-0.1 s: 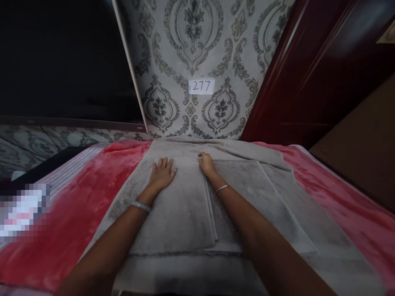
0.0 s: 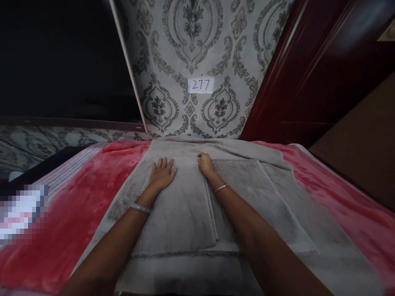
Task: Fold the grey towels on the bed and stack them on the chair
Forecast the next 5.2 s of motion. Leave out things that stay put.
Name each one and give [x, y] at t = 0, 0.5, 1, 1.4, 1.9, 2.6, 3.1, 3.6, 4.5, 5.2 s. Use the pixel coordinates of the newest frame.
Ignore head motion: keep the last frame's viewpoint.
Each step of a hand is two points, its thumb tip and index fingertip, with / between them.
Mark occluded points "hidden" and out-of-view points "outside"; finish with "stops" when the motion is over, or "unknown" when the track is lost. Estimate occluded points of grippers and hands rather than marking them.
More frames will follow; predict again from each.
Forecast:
small grey towel: [207, 201] [209, 200] [209, 200] [209, 200] [206, 194] [211, 199] [196, 193] [195, 193] [186, 198] [183, 202]
left hand: [175, 170]/[172, 160] [177, 170]/[173, 160] [176, 169]/[174, 160] [175, 166]/[173, 157] [205, 174]/[202, 163] [189, 157]/[195, 154] [176, 153]/[188, 155] [184, 164]/[187, 153] [170, 169]/[173, 158] [190, 233]/[191, 205]
right hand: [201, 159]/[198, 156] [184, 173]/[189, 163] [192, 185]/[197, 172] [207, 210]/[203, 192] [286, 202]/[284, 192] [286, 199]/[278, 193] [187, 201]/[179, 193] [188, 218]/[179, 192] [163, 238]/[154, 233] [188, 201]/[181, 188]

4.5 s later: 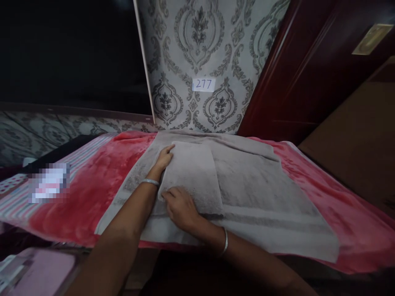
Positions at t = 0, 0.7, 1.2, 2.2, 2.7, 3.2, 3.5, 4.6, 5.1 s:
left hand: [173, 155]/[176, 146] [190, 203]/[191, 183] [189, 204]/[193, 184] [189, 208]/[194, 186] [190, 204]/[193, 186] [170, 188]/[168, 178] [166, 186]/[164, 176] [170, 167]/[173, 158] [171, 166]/[173, 159]
right hand: [168, 203]/[160, 200] [188, 180]/[182, 170] [194, 154]/[192, 148] [172, 154]/[170, 148] [179, 160]/[177, 153] [223, 198]/[216, 188] [217, 201]/[214, 189] [215, 179]/[212, 171] [211, 164]/[210, 157]

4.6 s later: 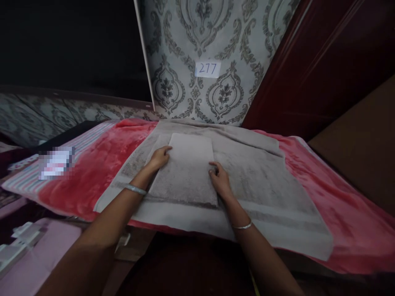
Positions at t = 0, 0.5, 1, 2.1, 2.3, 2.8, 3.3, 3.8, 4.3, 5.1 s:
left hand: [168, 156]/[171, 147] [168, 155]/[171, 148] [176, 146]/[176, 138] [187, 183]/[187, 166] [188, 184]/[187, 167] [188, 185]/[187, 167] [187, 186]/[187, 168] [169, 185]/[175, 181] [169, 206]/[175, 196] [194, 207]/[202, 200]
right hand: [211, 170]/[209, 162] [209, 155]/[209, 148] [199, 147]/[201, 139] [196, 149]/[200, 143] [184, 150]/[184, 143] [178, 149]/[177, 142] [179, 147]/[177, 140] [181, 156]/[177, 150] [175, 185]/[167, 173] [195, 161]/[190, 152]

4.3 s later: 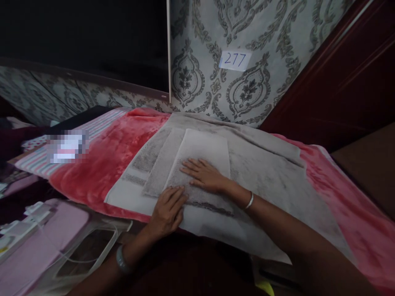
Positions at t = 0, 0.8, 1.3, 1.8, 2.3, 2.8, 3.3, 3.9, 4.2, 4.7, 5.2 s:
left hand: [180, 206]/[188, 196] [207, 210]/[216, 203] [206, 210]/[215, 203] [187, 195]/[194, 182] [187, 199]/[191, 183] [187, 198]/[191, 183] [171, 196]/[177, 182] [175, 200]/[176, 184] [172, 197]/[176, 183] [172, 195]/[176, 181] [194, 203]/[200, 182]
right hand: [187, 184]/[178, 170] [208, 160]/[203, 149] [209, 143]/[208, 136] [185, 169]/[178, 157] [182, 140]/[181, 133] [183, 138]/[182, 129] [167, 164]/[160, 155] [169, 139]/[167, 133] [172, 136]/[170, 128] [234, 176]/[234, 167] [227, 181]/[225, 167]

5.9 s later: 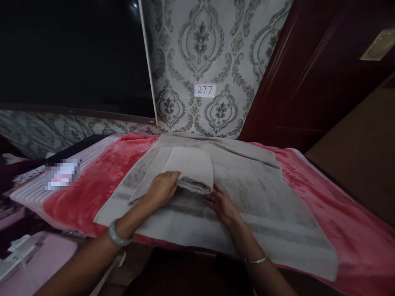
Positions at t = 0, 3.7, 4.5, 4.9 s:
small grey towel: [187, 171] [199, 186] stops
left hand: [172, 184]/[180, 178] [162, 173]/[160, 167] [188, 170]/[187, 161] [188, 170]/[187, 161]
right hand: [211, 190]/[209, 182] [237, 190]/[239, 178] [207, 183]/[212, 171] [225, 186]/[231, 176]

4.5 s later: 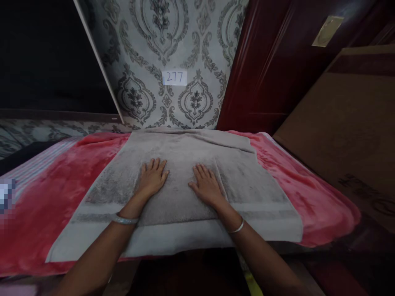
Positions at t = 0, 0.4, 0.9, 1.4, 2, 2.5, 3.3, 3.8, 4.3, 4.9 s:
left hand: [166, 171]/[165, 161] [167, 172]/[165, 161] [158, 171]/[161, 163] [150, 167]/[154, 161] [141, 163]/[149, 161] [143, 164]/[149, 161] [148, 164]/[153, 162] [148, 164]/[154, 163] [150, 164]/[154, 160] [159, 196]/[155, 181]
right hand: [189, 182]/[192, 168] [207, 181]/[212, 169] [164, 166]/[166, 157] [166, 167]/[168, 158] [150, 182]/[151, 169] [203, 173]/[206, 162] [158, 165]/[161, 156] [201, 161]/[205, 154] [182, 178]/[185, 165] [183, 199]/[186, 181]

